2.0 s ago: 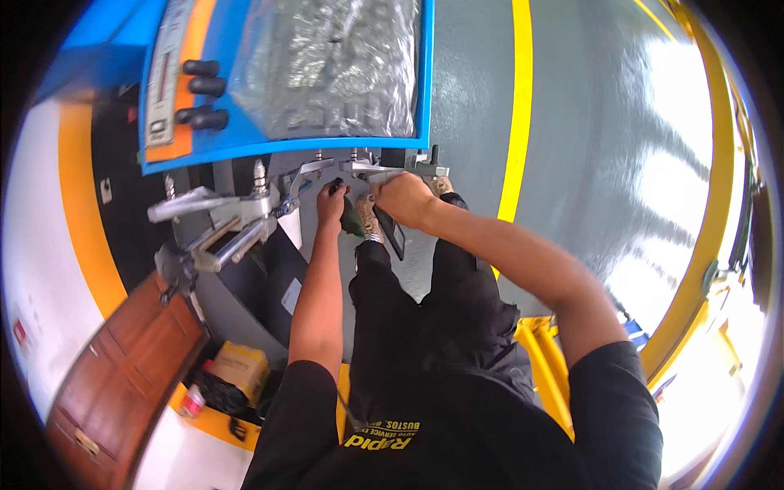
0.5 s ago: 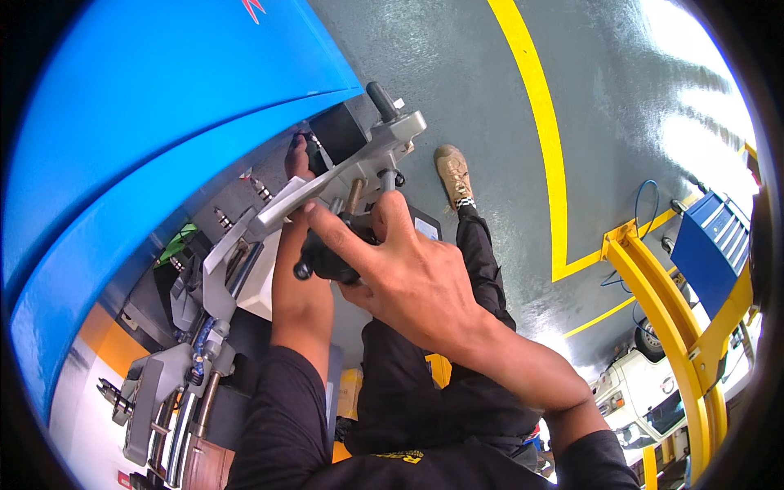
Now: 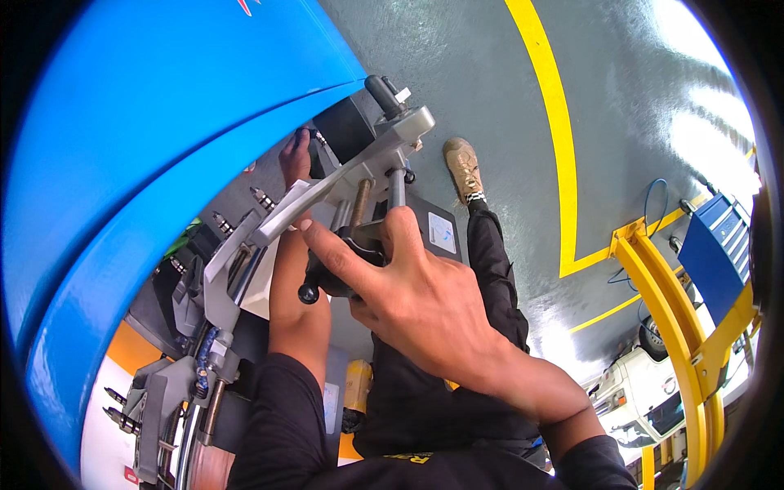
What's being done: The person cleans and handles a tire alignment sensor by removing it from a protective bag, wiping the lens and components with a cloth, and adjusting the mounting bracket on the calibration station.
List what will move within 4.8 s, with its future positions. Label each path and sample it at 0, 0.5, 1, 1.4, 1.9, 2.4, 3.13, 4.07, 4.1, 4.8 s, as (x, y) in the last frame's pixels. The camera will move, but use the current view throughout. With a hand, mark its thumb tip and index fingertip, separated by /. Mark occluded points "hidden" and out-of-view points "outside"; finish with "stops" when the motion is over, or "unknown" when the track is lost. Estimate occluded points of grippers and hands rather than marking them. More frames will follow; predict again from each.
green cloth: hidden hidden hidden hidden hidden (320, 237) (357, 250) (352, 244) (349, 242) (402, 230)
left hand: (306, 133)/(312, 127) (316, 146)/(326, 140) (338, 155)/(351, 150) (337, 148)/(353, 144) (334, 153)/(352, 150) (273, 204)/(294, 180) (276, 189)/(308, 160) (271, 195)/(299, 166) (274, 193)/(304, 168) (351, 182)/(375, 179)
right hand: (385, 287)/(324, 227) (382, 291)/(326, 232) (387, 294)/(331, 239) (387, 292)/(333, 237) (381, 289)/(329, 229) (411, 304)/(376, 222) (272, 143)/(289, 127) (285, 205)/(284, 173) (292, 211)/(283, 178) (358, 235)/(330, 202)

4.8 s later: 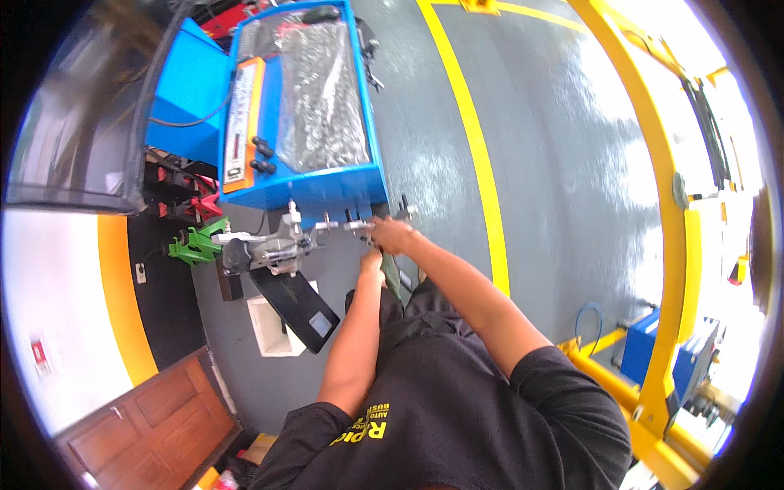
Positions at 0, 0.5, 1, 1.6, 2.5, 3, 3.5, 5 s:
green cloth: (391, 272) (383, 266) (371, 304) (356, 272) (356, 261) (346, 270) hidden (270, 298)
left hand: (378, 237)/(387, 245) (375, 228)/(378, 237) (363, 262)/(374, 268) (343, 240)/(351, 244) (288, 239)/(308, 216) (299, 240)/(319, 237) (251, 250)/(235, 236) (235, 254)/(255, 258)
right hand: (382, 241)/(377, 228) (390, 238)/(392, 223) (387, 240)/(386, 228) (279, 168)/(259, 145) (281, 232)/(273, 226) (311, 206)/(310, 203) (311, 191)/(316, 190) (258, 271)/(245, 237)

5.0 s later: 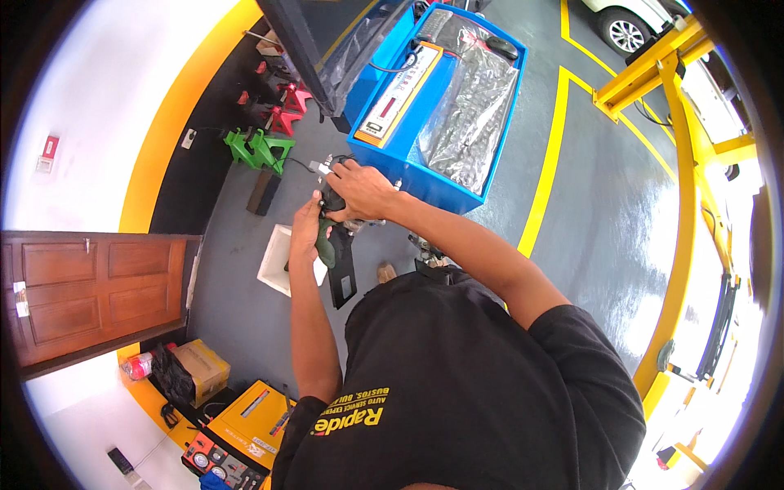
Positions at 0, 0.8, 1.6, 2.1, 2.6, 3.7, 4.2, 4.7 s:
green cloth: (325, 245) (339, 247) (336, 252) (365, 285) (318, 250) hidden (298, 234) (343, 199)
left hand: (318, 191)/(329, 204) (322, 189)/(337, 203) (321, 188)/(334, 194) (339, 231)/(350, 229) (314, 200)/(327, 204) (346, 220)/(320, 195) (292, 201)/(297, 208) (350, 178)/(353, 182)
right hand: (332, 217)/(337, 182) (333, 149)/(336, 144) (314, 173)/(329, 155) (364, 266)/(353, 233) (431, 181)/(428, 184) (405, 171)/(415, 179) (413, 175)/(418, 174) (427, 185)/(433, 189)

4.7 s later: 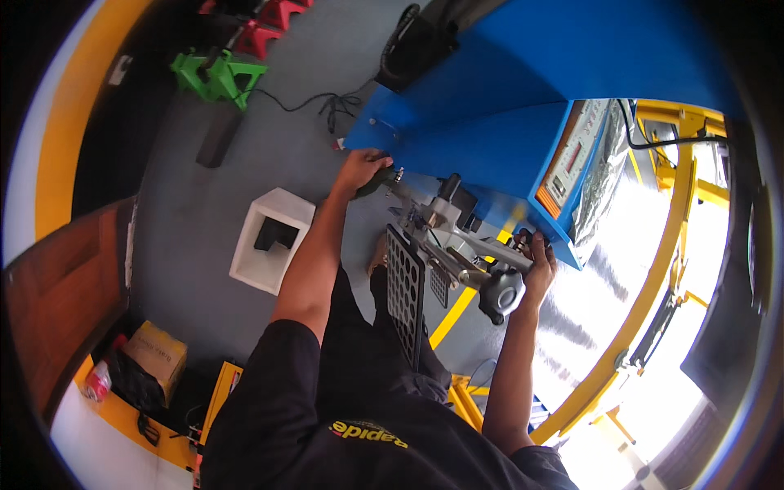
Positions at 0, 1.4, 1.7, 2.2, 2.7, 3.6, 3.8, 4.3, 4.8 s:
green cloth: (374, 183) (373, 187) (375, 190) (373, 186) (487, 483) (421, 294) (410, 264) (403, 247) (402, 251)
left hand: (392, 158)/(389, 159) (383, 192)/(407, 171) (379, 194)/(404, 181) (383, 189)/(407, 165) outside (453, 288)/(476, 243) (442, 269)/(465, 231) (436, 238)/(441, 228) (436, 236)/(448, 228)
right hand: (538, 234)/(533, 232) (539, 239)/(532, 234) (539, 240)/(531, 236) (537, 240)/(532, 235) (551, 282)/(553, 272) (465, 273)/(504, 259) (466, 275)/(504, 259) (462, 282)/(500, 256) (462, 282)/(475, 263)

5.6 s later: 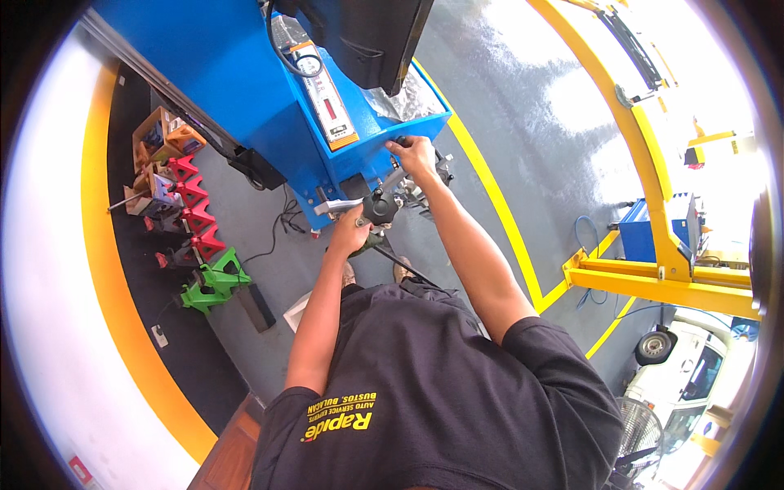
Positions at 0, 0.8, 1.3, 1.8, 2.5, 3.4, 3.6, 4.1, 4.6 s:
green cloth: (370, 241) (372, 241) (370, 242) (362, 279) hidden hidden hidden hidden hidden
left hand: (369, 221)/(371, 211) (366, 220)/(367, 207) (363, 223)/(355, 196) (324, 228)/(340, 205) (388, 202)/(361, 193) (358, 192)/(345, 190) (358, 188)/(345, 188) (356, 187)/(342, 194) (378, 207)/(365, 199)
right hand: (386, 146)/(398, 152) (388, 157)/(394, 149) (388, 153)/(388, 150) (369, 259)/(367, 234) (415, 210)/(413, 207) (377, 194)/(374, 192) (376, 198)/(370, 195) (377, 193)/(371, 194) (415, 201)/(412, 199)

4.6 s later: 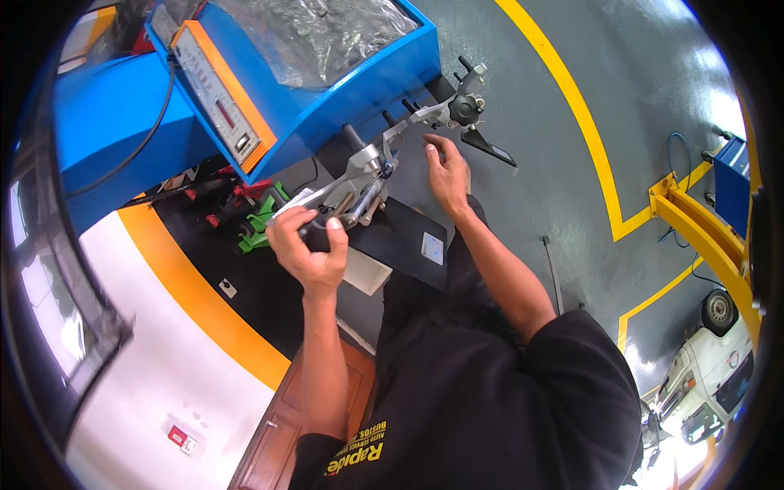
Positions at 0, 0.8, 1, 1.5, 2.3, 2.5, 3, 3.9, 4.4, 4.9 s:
green cloth: hidden hidden (331, 289) (372, 309) (364, 274) (357, 280) (376, 266) (336, 320) (356, 326) (358, 274)
white foam box: (365, 269) (365, 269) (365, 269) (365, 269) (365, 269) (365, 269) (351, 244) (330, 298) (367, 308) (348, 248)
black protective bag: hidden (359, 235) (359, 235) (359, 235) (359, 235) (359, 235) (359, 235) (376, 219) (405, 218) (433, 224)
left hand: (334, 219)/(312, 214) (296, 230)/(297, 223) (318, 274)/(321, 273) (357, 294)/(365, 292) (353, 257)/(358, 259) (364, 250)/(367, 255) (379, 231)/(379, 241) (374, 323)/(365, 311) (390, 332)/(384, 323) (383, 258)/(379, 257)
right hand: (429, 147)/(428, 138) (316, 203)/(340, 174) (335, 226)/(308, 183) (321, 233)/(326, 181) (331, 193)/(357, 166) (373, 237)/(326, 203) (356, 203)/(318, 168) (323, 314)/(318, 301) (373, 289)/(379, 285) (384, 298)/(389, 274)

